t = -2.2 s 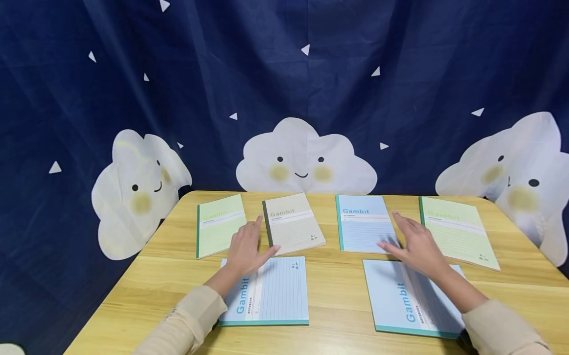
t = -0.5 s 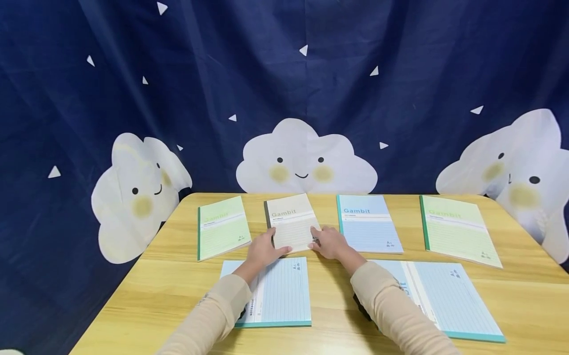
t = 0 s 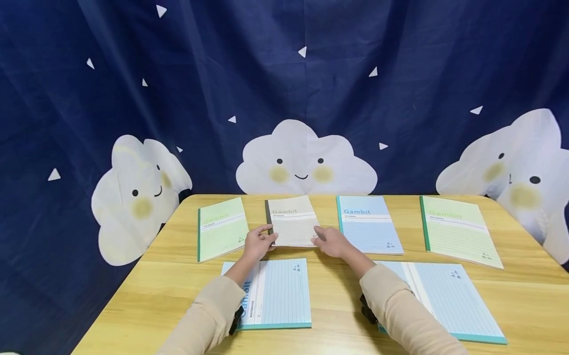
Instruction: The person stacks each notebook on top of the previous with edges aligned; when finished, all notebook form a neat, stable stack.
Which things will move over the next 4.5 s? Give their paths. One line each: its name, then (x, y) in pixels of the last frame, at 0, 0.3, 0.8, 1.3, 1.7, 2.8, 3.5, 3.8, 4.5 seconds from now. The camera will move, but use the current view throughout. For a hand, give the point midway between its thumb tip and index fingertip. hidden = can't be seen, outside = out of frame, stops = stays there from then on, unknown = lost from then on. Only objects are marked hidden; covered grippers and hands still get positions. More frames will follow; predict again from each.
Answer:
gray notebook with black spine: (293, 221) (295, 214) (318, 208) (351, 207) (366, 212) (368, 222) (373, 219) stops
left hand: (273, 231) (273, 221) (297, 219) (328, 219) (344, 223) (348, 235) (361, 225) (393, 229) unknown
right hand: (312, 233) (319, 223) (346, 221) (379, 221) (392, 227) (391, 238) (421, 237) (469, 242) (480, 252)

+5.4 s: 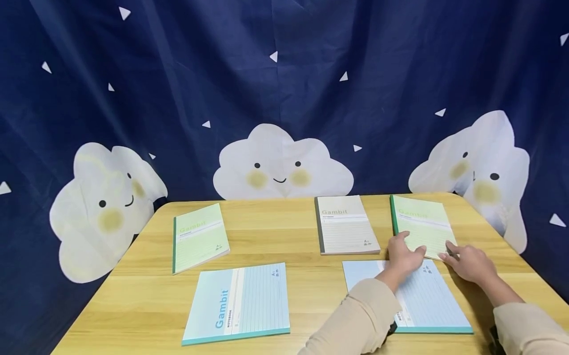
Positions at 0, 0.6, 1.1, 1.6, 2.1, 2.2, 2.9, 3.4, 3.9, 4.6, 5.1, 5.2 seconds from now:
light green notebook: (423, 226) (419, 226) (417, 225) (402, 219) (367, 219) (361, 217) (342, 219) (337, 223) (337, 224) (332, 224) (322, 222) (322, 222)
left hand: (417, 241) (404, 235) (398, 232) (377, 228) (346, 230) (340, 231) (325, 237) (325, 242) (327, 245) (331, 243) (362, 291) (367, 305)
right hand: (445, 248) (445, 249) (441, 248) (431, 238) (392, 227) (391, 227) (370, 228) (365, 232) (365, 232) (371, 231) (385, 249) (390, 253)

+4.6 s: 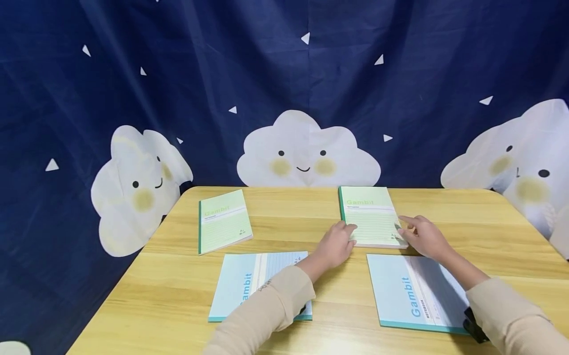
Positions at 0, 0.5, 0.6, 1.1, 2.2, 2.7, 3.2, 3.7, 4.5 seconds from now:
light blue notebook: (428, 291) (428, 291) (428, 291) (432, 293) (438, 299) (428, 276) (410, 251) (385, 218) (379, 211)
left hand: (356, 235) (388, 286) (393, 301) (399, 327) (390, 321) (371, 273) (340, 245) (355, 245) (353, 231)
right hand: (399, 226) (414, 245) (419, 250) (433, 266) (451, 269) (454, 251) (440, 232) (422, 214) (410, 219)

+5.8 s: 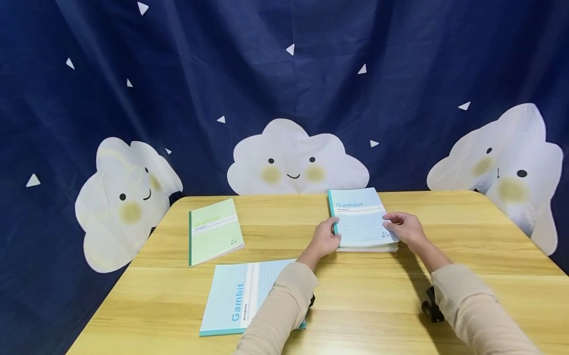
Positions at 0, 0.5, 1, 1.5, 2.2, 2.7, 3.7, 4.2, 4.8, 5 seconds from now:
left hand: (339, 227) (343, 229) (341, 233) (342, 233) (297, 246) (258, 252) (202, 265) stops
right hand: (385, 222) (384, 225) (382, 225) (384, 220) (335, 242) (293, 248) (238, 257) stops

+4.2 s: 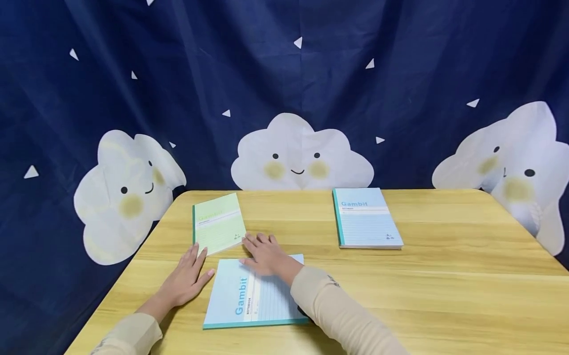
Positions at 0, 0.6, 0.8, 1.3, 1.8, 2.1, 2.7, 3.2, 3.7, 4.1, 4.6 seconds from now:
light green notebook: (218, 224) (219, 223) (219, 224) (230, 220) (250, 217) (257, 217) (270, 219) (279, 221) (284, 221) stops
right hand: (238, 250) (241, 250) (241, 251) (250, 246) (263, 244) (272, 245) (287, 248) (298, 252) (301, 244) (302, 231) (298, 236)

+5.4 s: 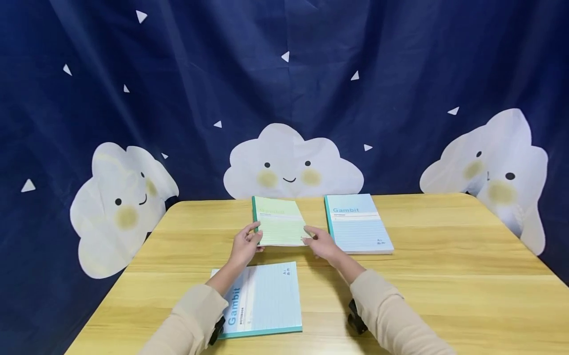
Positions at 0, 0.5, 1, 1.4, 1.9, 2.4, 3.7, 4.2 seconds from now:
light green notebook: (280, 221) (301, 218) (331, 215) (352, 216) (357, 218) stops
left hand: (258, 228) (276, 228) (308, 226) (330, 224) (337, 227) (339, 235) (304, 240) (267, 267)
right hand: (302, 233) (322, 231) (355, 231) (375, 230) (380, 233) (377, 236) (343, 256) (312, 290)

